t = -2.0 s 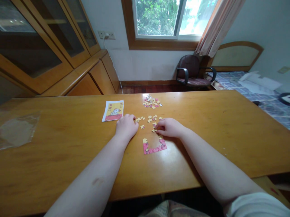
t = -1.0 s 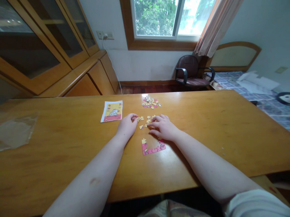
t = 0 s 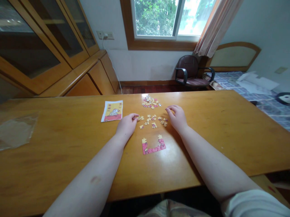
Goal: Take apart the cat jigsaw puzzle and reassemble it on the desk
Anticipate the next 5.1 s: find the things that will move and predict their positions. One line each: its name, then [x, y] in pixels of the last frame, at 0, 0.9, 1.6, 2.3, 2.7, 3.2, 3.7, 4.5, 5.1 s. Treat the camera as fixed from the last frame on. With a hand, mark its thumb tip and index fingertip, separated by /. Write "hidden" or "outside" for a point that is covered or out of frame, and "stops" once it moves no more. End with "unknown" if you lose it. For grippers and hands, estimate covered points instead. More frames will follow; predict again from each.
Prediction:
yellow patterned jigsaw piece: [154, 117] [154, 117] [155, 116] [156, 114] [156, 116] [156, 119] [157, 121] [155, 127] [155, 128]
left hand: [137, 119]/[138, 117] [135, 118]/[136, 118] [151, 134]/[156, 127] [150, 129]/[151, 119] [150, 128]/[152, 122] [147, 126]/[151, 123] stops
right hand: [167, 109]/[165, 111] [164, 111]/[164, 115] [151, 124]/[150, 115] [154, 120]/[153, 119] [150, 127]/[147, 114] [154, 121]/[152, 116] [157, 123]/[156, 122] [157, 127]/[155, 126] [156, 130]/[157, 128]

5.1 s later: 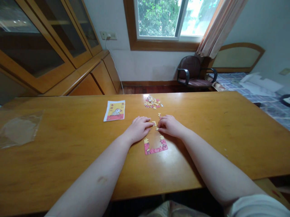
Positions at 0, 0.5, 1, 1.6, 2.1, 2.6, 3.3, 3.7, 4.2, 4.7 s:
yellow jigsaw piece with dark markings: hidden hidden hidden [148, 124] [149, 124] [152, 125] [154, 123] stops
left hand: [150, 129]/[154, 125] [151, 130]/[155, 126] [151, 130]/[155, 126] [144, 122]/[145, 122] [148, 125]/[147, 126] [150, 128]/[150, 127] [153, 131]/[154, 128] [153, 131]/[155, 128] [153, 131]/[155, 129] [153, 132]/[155, 131]
right hand: [159, 130]/[159, 129] [157, 129]/[157, 128] [157, 129]/[157, 129] [156, 129]/[156, 126] [157, 122]/[158, 121] [155, 129]/[153, 126] [156, 130]/[156, 129] [158, 131]/[158, 129] stops

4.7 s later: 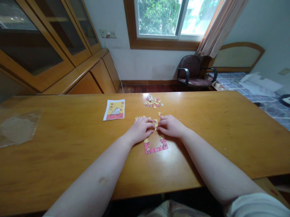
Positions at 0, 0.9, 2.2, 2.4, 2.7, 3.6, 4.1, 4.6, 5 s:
left hand: [153, 131]/[155, 130] [153, 130]/[156, 128] [140, 117]/[142, 118] [139, 117]/[142, 118] [139, 117]/[141, 118] [140, 117]/[142, 119] stops
right hand: [159, 129]/[158, 130] [158, 128]/[157, 126] [169, 114]/[166, 114] [171, 114]/[168, 115] [172, 116]/[170, 116] [166, 117]/[165, 118] stops

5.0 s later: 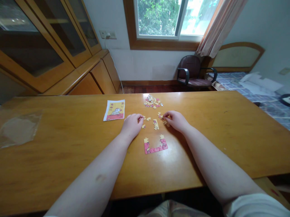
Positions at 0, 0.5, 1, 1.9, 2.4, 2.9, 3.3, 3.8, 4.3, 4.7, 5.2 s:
yellow jigsaw piece: [161, 117] [162, 117] [161, 118] [156, 128] [152, 134] [151, 133] [152, 132] [151, 132] [148, 131] stops
left hand: [142, 119]/[143, 120] [142, 119]/[144, 120] [142, 119]/[144, 120] [143, 119]/[144, 120] [145, 121]/[146, 121] [148, 123]/[149, 124] [149, 129]/[152, 127] [149, 133]/[150, 130] [145, 128]/[146, 128] [144, 124]/[143, 124] [149, 133]/[150, 131]
right hand: [165, 118]/[163, 118] [164, 117]/[160, 116] [165, 117]/[160, 117] [158, 127]/[154, 129] [155, 133]/[155, 131] [152, 134]/[152, 133] [156, 123]/[155, 124] [157, 122]/[156, 124] [157, 122]/[156, 124] [157, 122]/[156, 124] [156, 124]/[155, 121]

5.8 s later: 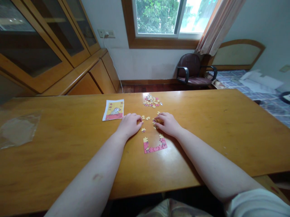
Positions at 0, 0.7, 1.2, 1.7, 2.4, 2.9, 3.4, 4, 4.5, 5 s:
left hand: [142, 122]/[141, 122] [145, 130]/[143, 128] [141, 120]/[142, 120] [141, 120]/[144, 118] [143, 123]/[142, 122] [143, 123]/[142, 122] [144, 123]/[143, 123] [143, 122]/[142, 123] [145, 124]/[145, 124] [143, 122]/[143, 122]
right hand: [155, 123]/[155, 121] [155, 123]/[155, 121] [155, 122]/[155, 120] [151, 129]/[150, 122] [148, 136]/[145, 124] [148, 137]/[146, 124] [148, 136]/[145, 124] [148, 136]/[146, 125] [151, 125]/[150, 119] [150, 120]/[150, 119]

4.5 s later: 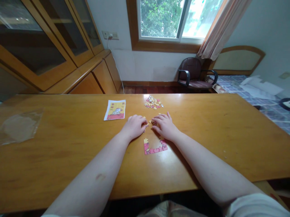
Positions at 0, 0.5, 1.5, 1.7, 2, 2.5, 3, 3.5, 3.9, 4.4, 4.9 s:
yellow jigsaw piece: hidden hidden hidden hidden hidden [136, 119] [135, 124] [141, 133] stops
left hand: [146, 125]/[146, 125] [144, 123]/[144, 123] [144, 123]/[144, 123] [138, 118]/[140, 117] [131, 116]/[134, 115] [137, 119]/[137, 117] [135, 125]/[136, 124] [142, 137]/[140, 135] [144, 128]/[144, 128] [145, 126]/[145, 127] [146, 124]/[146, 125]
right hand: [152, 127]/[151, 121] [151, 121]/[151, 120] [147, 122]/[147, 123] [149, 120]/[148, 120] [148, 123]/[147, 125] [169, 113]/[168, 114] [172, 115]/[170, 116] [171, 121]/[170, 121] [171, 119]/[169, 120] [165, 125]/[166, 124] [166, 125]/[163, 124]

